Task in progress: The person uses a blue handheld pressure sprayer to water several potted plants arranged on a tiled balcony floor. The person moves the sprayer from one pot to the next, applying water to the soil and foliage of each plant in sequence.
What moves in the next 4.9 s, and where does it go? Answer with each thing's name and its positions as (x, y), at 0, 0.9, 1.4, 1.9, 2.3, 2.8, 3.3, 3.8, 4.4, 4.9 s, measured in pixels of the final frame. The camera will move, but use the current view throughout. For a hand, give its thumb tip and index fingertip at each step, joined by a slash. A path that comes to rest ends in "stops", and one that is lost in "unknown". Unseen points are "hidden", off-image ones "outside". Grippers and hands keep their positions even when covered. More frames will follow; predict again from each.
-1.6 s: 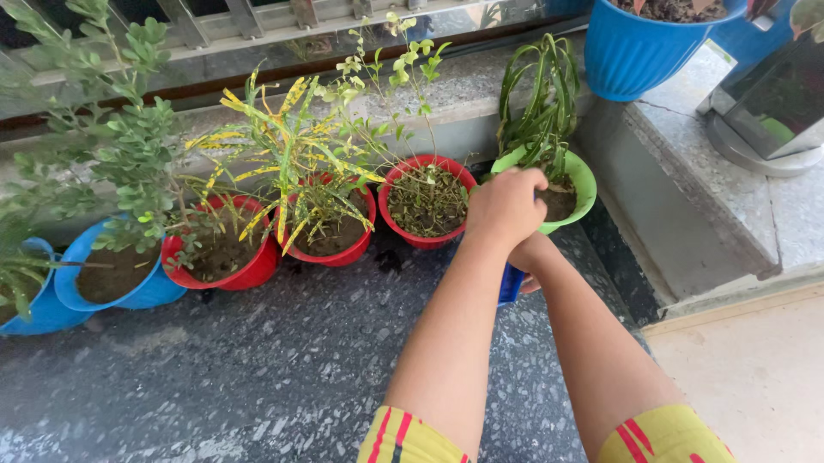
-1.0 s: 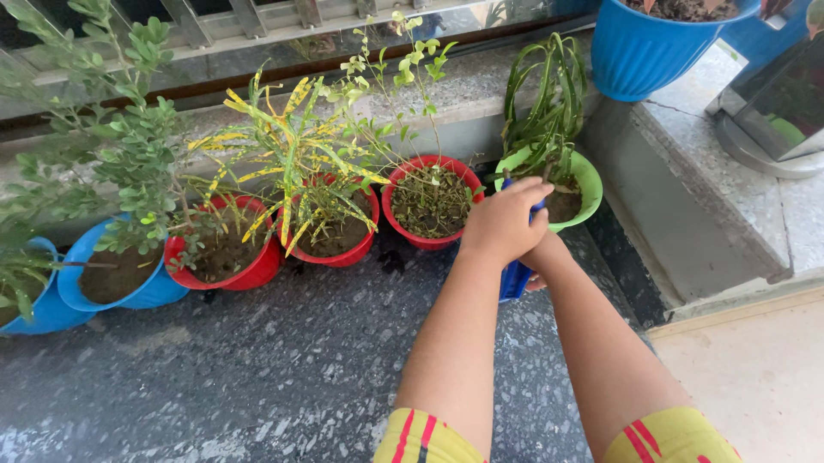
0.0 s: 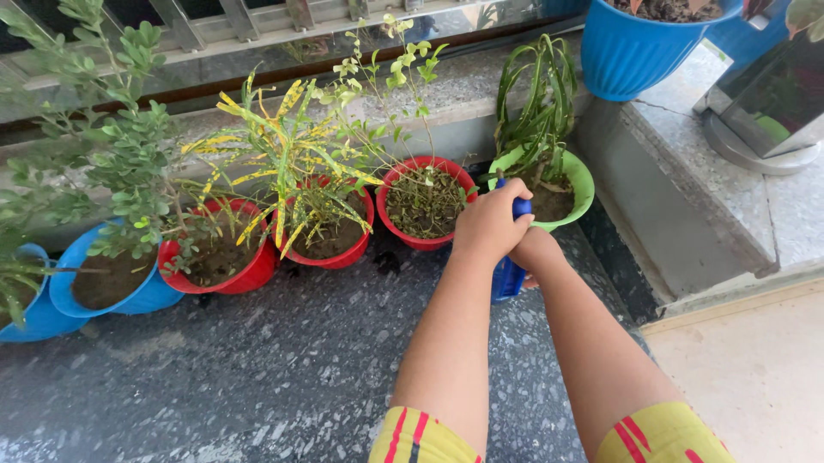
blue pressure sprayer: (507, 264) (511, 260) (525, 254) (507, 257) (497, 253) (501, 253) (506, 258) (506, 255) (512, 253) (513, 255)
left hand: (533, 215)/(528, 194) (536, 215)/(532, 197) (605, 125)/(599, 97) (535, 203)/(532, 190) (499, 183)/(482, 208) (510, 185)/(501, 217) (515, 194)/(506, 219) (518, 199)/(509, 213) (523, 196)/(516, 210) (529, 196)/(519, 215)
right hand: (499, 239)/(510, 248) (498, 235)/(512, 249) (494, 233)/(514, 238) (500, 234)/(514, 253) (507, 183)/(499, 213) (513, 177)/(503, 202) (516, 185)/(511, 205) (513, 186)/(510, 204) (516, 186)/(515, 202) (519, 188)/(517, 205)

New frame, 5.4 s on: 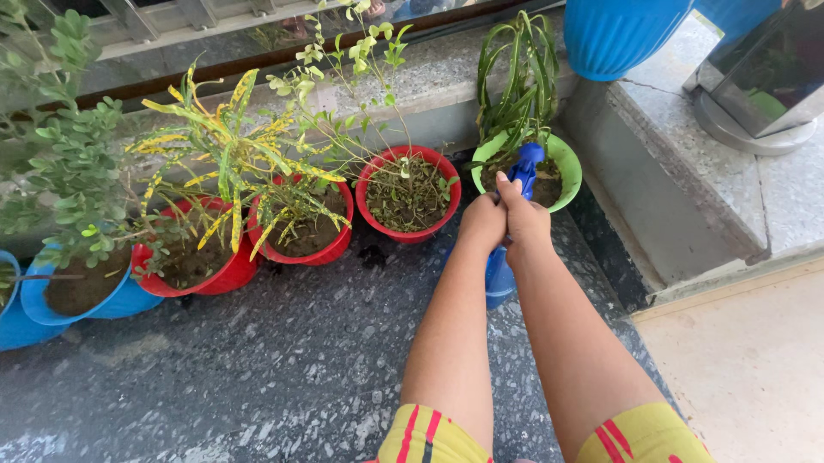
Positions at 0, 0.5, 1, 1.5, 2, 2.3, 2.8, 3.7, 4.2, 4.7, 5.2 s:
blue pressure sprayer: (500, 251) (500, 250) (496, 254) (494, 254) (496, 252) (499, 250) (498, 254) (465, 264) (393, 273) (381, 278) (390, 274)
left hand: (513, 188)/(506, 208) (512, 188)/(503, 208) (507, 192)/(499, 213) (507, 190)/(498, 211) (507, 192)/(501, 207) (509, 185)/(502, 210) (507, 189)/(501, 212) (475, 191)/(462, 215) (395, 196)/(396, 234) (382, 216)/(387, 229) (392, 208)/(388, 229)
right hand: (503, 177)/(504, 198) (505, 175)/(504, 195) (501, 178)/(499, 199) (496, 181)/(496, 200) (507, 181)/(503, 196) (510, 173)/(504, 191) (506, 176)/(504, 196) (473, 179)/(466, 194) (390, 188)/(385, 222) (365, 209)/(374, 231) (377, 203)/(380, 221)

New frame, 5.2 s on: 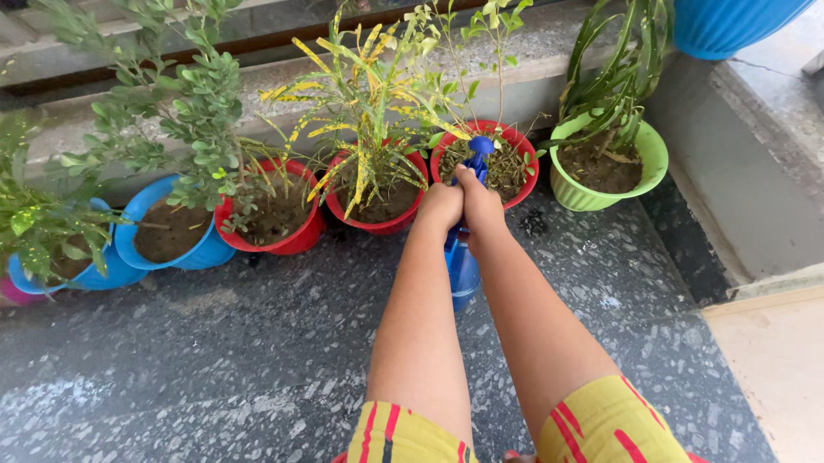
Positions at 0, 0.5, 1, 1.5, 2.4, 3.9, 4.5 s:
blue pressure sprayer: (460, 242) (462, 244) (461, 244) (466, 238) (483, 240) (469, 236) (466, 238)
left hand: (466, 177)/(455, 199) (472, 173)/(455, 200) (471, 172)/(454, 197) (476, 169)/(464, 192) (491, 163)/(474, 193) (468, 165)/(457, 189) (465, 165)/(454, 191)
right hand: (459, 168)/(455, 188) (467, 165)/(461, 188) (465, 164)/(459, 189) (477, 159)/(467, 186) (498, 154)/(479, 187) (472, 154)/(453, 189) (469, 154)/(453, 192)

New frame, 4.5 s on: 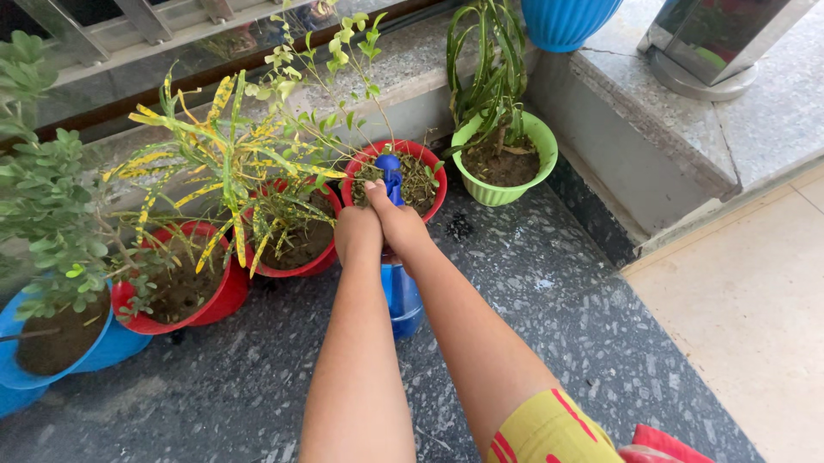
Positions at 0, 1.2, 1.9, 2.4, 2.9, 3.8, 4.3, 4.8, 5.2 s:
blue pressure sprayer: (394, 264) (399, 266) (451, 232) (493, 222) (494, 220) (495, 227) (491, 228) (487, 234) (494, 230)
left hand: (375, 192)/(373, 219) (384, 197)/(382, 216) (440, 152)/(433, 182) (493, 140)/(482, 174) (492, 137)/(486, 178) (502, 153)/(488, 186) (498, 151)/(484, 190) (500, 164)/(486, 189) (504, 170)/(491, 184)
right hand: (371, 184)/(368, 222) (382, 190)/(377, 219) (442, 146)/(442, 189) (478, 151)/(477, 169) (479, 152)/(478, 171) (483, 164)/(486, 178) (476, 165)/(481, 180) (479, 164)/(484, 180) (491, 164)/(491, 178)

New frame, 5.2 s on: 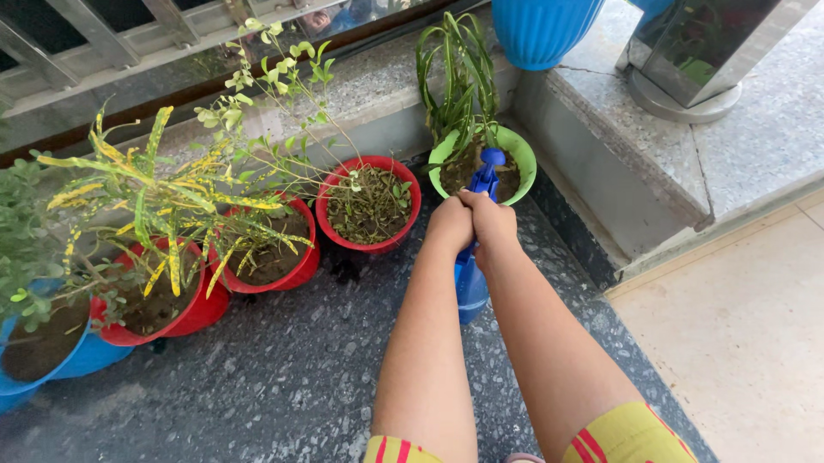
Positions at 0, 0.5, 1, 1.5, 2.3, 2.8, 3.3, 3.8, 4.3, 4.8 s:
left hand: (481, 195)/(470, 207) (483, 183)/(472, 208) (480, 179)/(474, 205) (478, 184)/(470, 206) (471, 184)/(462, 215) (458, 184)/(452, 210) (461, 190)/(456, 211) (465, 189)/(459, 212) (467, 184)/(459, 215) (466, 198)/(462, 215)

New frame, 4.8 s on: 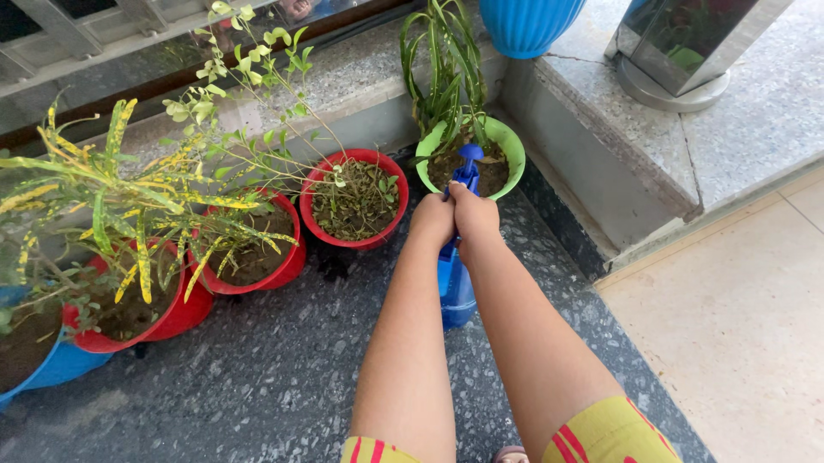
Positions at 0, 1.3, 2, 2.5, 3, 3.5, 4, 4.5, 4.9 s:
blue pressure sprayer: (453, 256) (466, 253) (465, 253) (462, 253) (456, 260) (439, 264) (398, 273) (360, 283) (345, 286)
left hand: (457, 189)/(453, 207) (474, 190)/(468, 205) (475, 191)/(468, 207) (469, 186)/(463, 207) (464, 190)/(453, 214) (447, 197)/(438, 215) (404, 202)/(398, 220) (361, 213)/(356, 233) (346, 220)/(343, 248)
right hand: (453, 180)/(454, 195) (472, 181)/(468, 196) (474, 179)/(468, 196) (468, 173)/(465, 192) (461, 176)/(457, 193) (443, 185)/(437, 211) (395, 193)/(393, 228) (351, 204)/(348, 233) (337, 211)/(336, 250)

